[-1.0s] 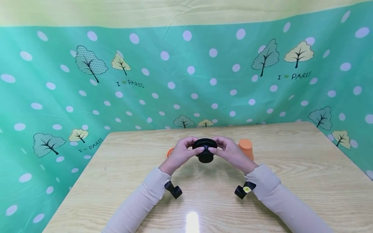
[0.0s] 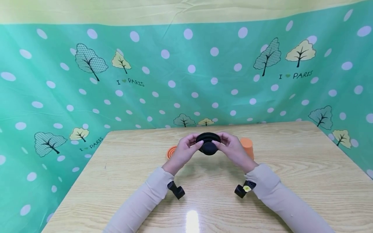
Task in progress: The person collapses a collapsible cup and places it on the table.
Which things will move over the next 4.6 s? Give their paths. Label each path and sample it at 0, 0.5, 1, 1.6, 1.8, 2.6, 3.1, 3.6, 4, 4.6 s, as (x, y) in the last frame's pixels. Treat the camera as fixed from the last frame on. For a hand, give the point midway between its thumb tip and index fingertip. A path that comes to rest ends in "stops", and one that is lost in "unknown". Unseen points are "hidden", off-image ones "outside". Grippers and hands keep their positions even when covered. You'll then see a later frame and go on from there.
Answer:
black collapsible cup: (208, 143) (206, 145) (206, 151) (208, 144) (208, 144) (206, 146) (205, 155) (205, 157) (207, 146) (204, 146)
left hand: (202, 141) (200, 138) (204, 142) (200, 137) (201, 138) (201, 141) (205, 146) (206, 148) (201, 139) (199, 141)
right hand: (210, 141) (208, 142) (204, 149) (209, 143) (209, 142) (208, 144) (205, 150) (205, 153) (209, 145) (207, 145)

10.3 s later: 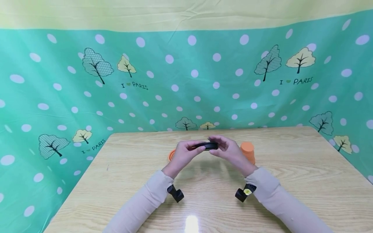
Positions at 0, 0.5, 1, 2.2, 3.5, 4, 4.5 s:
black collapsible cup: (206, 146) (207, 148) (209, 146) (208, 148) (203, 152) (204, 154) (205, 155)
right hand: (208, 144) (207, 144) (209, 143) (211, 144) (247, 144) (245, 147) (245, 146)

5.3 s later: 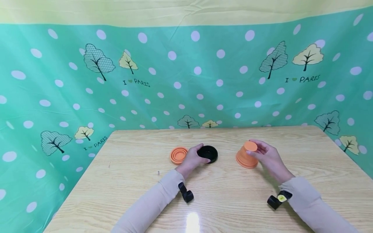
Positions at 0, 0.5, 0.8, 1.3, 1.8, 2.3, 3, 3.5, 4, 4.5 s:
orange collapsible cup: (248, 155) (243, 153) (236, 151) (221, 151) (211, 154) (211, 157) (211, 154) (214, 156) (215, 159) (213, 159)
left hand: (206, 152) (204, 145) (204, 143) (205, 145) (202, 145) (203, 147) (203, 145) (207, 146) (210, 148) (209, 148)
right hand: (248, 146) (244, 144) (236, 142) (221, 144) (211, 148) (209, 153) (216, 148) (215, 145) (213, 148) (212, 148)

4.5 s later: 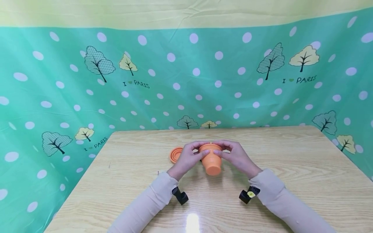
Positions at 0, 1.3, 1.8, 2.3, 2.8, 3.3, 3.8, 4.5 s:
orange collapsible cup: (212, 159) (215, 149) (211, 149) (211, 158) (210, 156) (211, 151) (209, 152) (209, 160)
right hand: (211, 148) (218, 141) (215, 143) (210, 151) (211, 150) (214, 145) (212, 147) (208, 153)

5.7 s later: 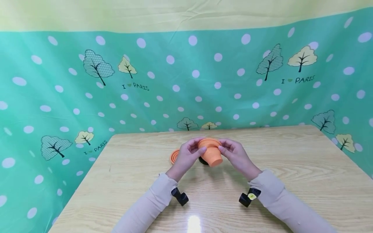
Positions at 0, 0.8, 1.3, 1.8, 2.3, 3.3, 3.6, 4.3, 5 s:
orange collapsible cup: (211, 151) (211, 159) (211, 159) (212, 152) (210, 153) (210, 158) (211, 154) (208, 154) (211, 155)
left hand: (205, 144) (207, 149) (206, 148) (205, 145) (204, 146) (208, 149) (205, 145) (203, 146) (208, 152)
right hand: (215, 146) (210, 152) (211, 151) (215, 145) (214, 146) (210, 154) (213, 148) stops

